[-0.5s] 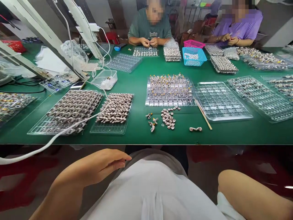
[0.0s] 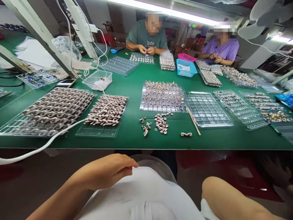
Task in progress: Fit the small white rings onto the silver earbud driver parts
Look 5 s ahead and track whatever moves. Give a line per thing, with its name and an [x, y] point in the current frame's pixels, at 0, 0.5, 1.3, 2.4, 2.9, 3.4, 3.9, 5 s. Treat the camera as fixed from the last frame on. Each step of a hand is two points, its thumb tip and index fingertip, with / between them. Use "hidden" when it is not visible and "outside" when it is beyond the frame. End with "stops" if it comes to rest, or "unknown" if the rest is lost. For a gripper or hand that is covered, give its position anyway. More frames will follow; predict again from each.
silver earbud stem with yellow tab: [146, 132] [146, 132] [146, 130] [156, 129] [152, 127] [150, 129] [152, 129] [152, 132]
left hand: [129, 169]/[137, 169] [137, 133]/[142, 129] [141, 130]/[143, 130] [141, 128]/[145, 128] [152, 130]/[152, 131] [149, 130]/[149, 132] [148, 130]/[149, 130] [149, 134]/[151, 135]

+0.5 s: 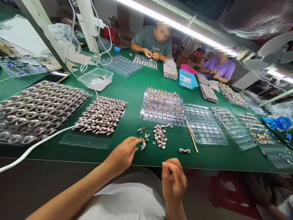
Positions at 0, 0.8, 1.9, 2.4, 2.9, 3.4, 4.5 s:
silver earbud stem with yellow tab: [143, 146] [145, 143] [156, 143] [153, 143] [152, 146] [154, 147] [153, 148]
left hand: [136, 147]/[142, 142] [140, 142]/[142, 142] [140, 140]/[145, 141] [154, 147]/[154, 147] [150, 146]/[150, 148] [150, 147]/[151, 147] [150, 151]/[152, 151]

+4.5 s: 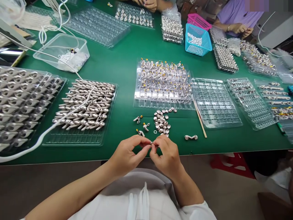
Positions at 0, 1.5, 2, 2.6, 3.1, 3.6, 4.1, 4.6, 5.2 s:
silver earbud stem with yellow tab: [152, 144] [145, 154] [151, 153] [172, 152] [173, 153] [173, 152] [155, 149] [152, 146] [150, 146]
small white ring: hidden hidden [135, 146] [131, 145] [128, 144] [128, 144] hidden hidden hidden
round silver earbud driver cap: hidden hidden hidden hidden hidden [164, 142] [153, 143] [148, 145] [148, 146]
left hand: [149, 147]/[151, 146] [143, 150]/[141, 156] [131, 145]/[132, 149] [151, 138]/[154, 136] [167, 135]/[165, 138] [164, 145]/[165, 142] [154, 144]/[155, 141] [148, 147]/[149, 144] [148, 146]/[150, 145]
right hand: [155, 145]/[153, 149] [151, 154]/[149, 158] [154, 154]/[153, 157] [175, 152]/[175, 155] [175, 153]/[175, 156] [176, 153]/[176, 155] [159, 153]/[156, 154] [156, 147]/[155, 151] [153, 147]/[153, 152]

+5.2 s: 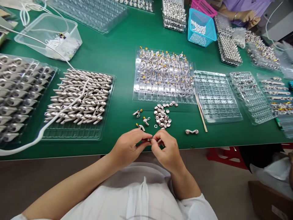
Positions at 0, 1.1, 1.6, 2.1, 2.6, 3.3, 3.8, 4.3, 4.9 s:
silver earbud stem with yellow tab: [152, 141] [152, 144] [155, 140] [156, 139] [155, 142] [153, 143] stops
left hand: [149, 141]/[152, 139] [147, 144]/[151, 143] [150, 143]/[150, 138] [153, 142]/[151, 141] [151, 145]/[150, 145] [151, 142]/[151, 142] [153, 145]/[156, 142] [153, 145]/[156, 143] [153, 142]/[151, 141]
right hand: [154, 141]/[154, 146] [153, 144]/[153, 148] [154, 144]/[156, 135] [155, 142]/[155, 134] [154, 144]/[154, 136] [153, 148]/[153, 140] [156, 144]/[156, 141] [154, 145]/[156, 142] [159, 146]/[156, 141]

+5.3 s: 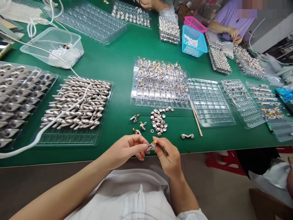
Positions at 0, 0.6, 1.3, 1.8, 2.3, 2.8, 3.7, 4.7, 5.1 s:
silver earbud stem with yellow tab: [152, 145] [151, 152] [151, 150] [148, 143] [149, 143] [150, 143] [150, 153] [147, 147] [145, 147]
round silver earbud driver cap: [149, 148] [150, 149] [148, 148] [146, 142] [148, 142] [149, 142] hidden hidden hidden
left hand: [150, 146]/[148, 148] [150, 152]/[152, 146] [150, 151]/[149, 150] [147, 144]/[148, 142] [151, 145]/[151, 140] [150, 145]/[151, 141] [150, 150]/[156, 148] [144, 147]/[149, 147] [146, 143]/[149, 142]
right hand: [156, 149]/[153, 140] [153, 151]/[157, 139] [153, 147]/[152, 145] [152, 146]/[150, 147] [154, 146]/[152, 146] [153, 146]/[152, 147] [154, 146]/[154, 150] [148, 148]/[150, 150] [150, 144]/[150, 147]

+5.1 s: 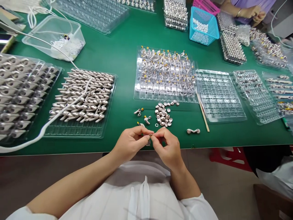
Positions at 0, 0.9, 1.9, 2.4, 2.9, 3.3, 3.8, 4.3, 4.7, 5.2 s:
silver earbud stem with yellow tab: [149, 141] [156, 139] [152, 140] [151, 141] [150, 142] [150, 142] [149, 142] [151, 150] [155, 142] [155, 144]
round silver earbud driver cap: hidden [157, 140] [155, 139] [154, 141] [152, 142] [152, 142] [151, 143] [152, 149] [157, 144] [155, 144]
left hand: [150, 137]/[153, 136] [155, 137]/[156, 137] [153, 142]/[155, 141] [154, 144]/[155, 145] [151, 143]/[152, 144] [153, 144]/[154, 145] [154, 144]/[152, 147] [154, 150]/[148, 155] [153, 147]/[154, 138] [149, 146]/[156, 146]
right hand: [154, 138]/[154, 141] [158, 142]/[158, 141] [157, 141]/[156, 137] [156, 144]/[155, 140] [153, 145]/[152, 141] [153, 146]/[151, 140] [154, 145]/[151, 141] [153, 153]/[151, 148] [156, 147]/[157, 145] [156, 147]/[154, 144]

